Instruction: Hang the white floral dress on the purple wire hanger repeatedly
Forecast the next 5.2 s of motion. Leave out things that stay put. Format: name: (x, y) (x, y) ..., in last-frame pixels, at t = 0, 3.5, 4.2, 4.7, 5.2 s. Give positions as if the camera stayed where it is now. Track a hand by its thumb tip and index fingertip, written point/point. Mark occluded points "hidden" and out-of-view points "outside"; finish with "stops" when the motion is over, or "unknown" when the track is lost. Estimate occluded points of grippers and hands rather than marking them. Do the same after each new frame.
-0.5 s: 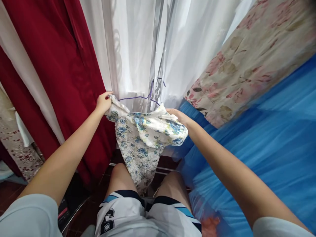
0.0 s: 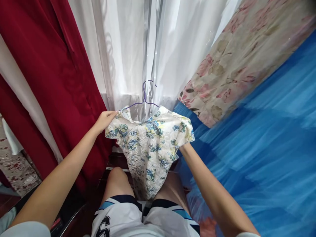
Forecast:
purple wire hanger: (145, 107) (153, 110) stops

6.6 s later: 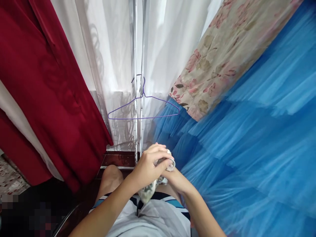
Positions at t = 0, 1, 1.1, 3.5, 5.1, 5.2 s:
white floral dress: (153, 182) (164, 195) (159, 188) (136, 142) hidden hidden
left hand: (169, 161)/(173, 158) (122, 171)/(123, 171) (113, 159)/(116, 160) (93, 109)/(97, 109) unknown
right hand: (156, 170)/(153, 161) (194, 213)/(185, 202) (179, 194)/(174, 186) (177, 119)/(162, 118) (179, 162)/(152, 159) (173, 163)/(149, 164)

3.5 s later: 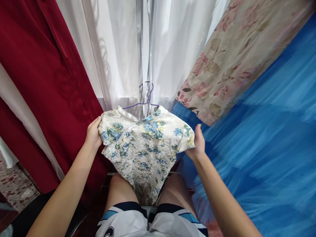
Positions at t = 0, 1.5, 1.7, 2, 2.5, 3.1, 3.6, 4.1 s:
white floral dress: (147, 148) hidden hidden hidden (138, 162) (141, 157) (142, 149) (142, 148)
purple wire hanger: (148, 106) hidden hidden hidden (147, 113) (143, 109) stops
right hand: (189, 124)/(172, 123) (197, 173)/(166, 168) (190, 173)/(162, 173) (176, 171)/(159, 173) (155, 174)/(153, 169) (162, 163)/(164, 174) (145, 179)/(146, 190) (150, 111)/(149, 117)

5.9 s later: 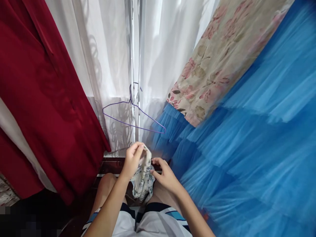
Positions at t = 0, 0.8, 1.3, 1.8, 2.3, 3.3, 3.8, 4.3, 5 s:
white floral dress: (143, 176) (159, 161) (131, 152) (131, 146) (131, 146) (110, 173) (89, 200) (133, 148) (136, 149)
purple wire hanger: (132, 113) (132, 113) (132, 113) (132, 113) (128, 108) hidden hidden (149, 102) (140, 114)
left hand: (143, 146)/(145, 149) (142, 168)/(142, 172) (114, 144)/(114, 148) unknown

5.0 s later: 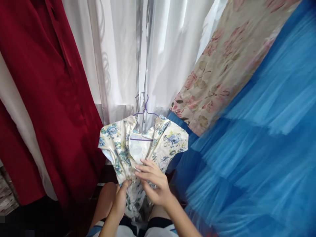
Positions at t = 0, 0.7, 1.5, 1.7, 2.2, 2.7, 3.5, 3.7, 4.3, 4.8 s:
white floral dress: (141, 155) (140, 158) (141, 158) (141, 158) (144, 157) (147, 154) (145, 152) (146, 149) (144, 141) (159, 151)
left hand: (128, 178)/(129, 170) (142, 196)/(137, 182) (142, 193)/(138, 181) (143, 193)/(139, 182) (131, 186)/(116, 174) (147, 182)/(146, 186) (141, 153)/(144, 144) (144, 125)/(147, 127) (108, 122)/(110, 124) (137, 150)/(138, 153)
right hand: (145, 179)/(136, 173) (151, 179)/(151, 184) (154, 178)/(154, 187) (154, 178)/(154, 187) (152, 180)/(153, 189) (150, 179)/(148, 187) (149, 128)/(148, 131) (149, 129)/(149, 133) (145, 147)/(148, 153) (170, 156)/(171, 162)

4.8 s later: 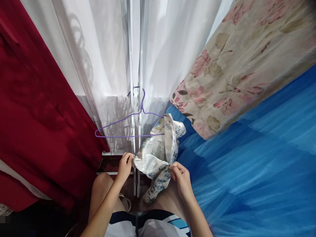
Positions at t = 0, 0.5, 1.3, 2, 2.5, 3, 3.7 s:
white floral dress: (159, 158) (167, 155) (145, 177) (136, 152) (138, 155) (141, 159) (156, 171)
purple wire hanger: (140, 122) (140, 122) (140, 122) (140, 122) (140, 121) (141, 120) (146, 130)
left hand: (133, 157)/(134, 159) (170, 168)/(171, 173) (104, 169)/(107, 167) (107, 135)/(99, 140) unknown
right hand: (171, 165)/(173, 173) (151, 190)/(149, 174) (165, 167)/(166, 168) (168, 127)/(169, 115) unknown

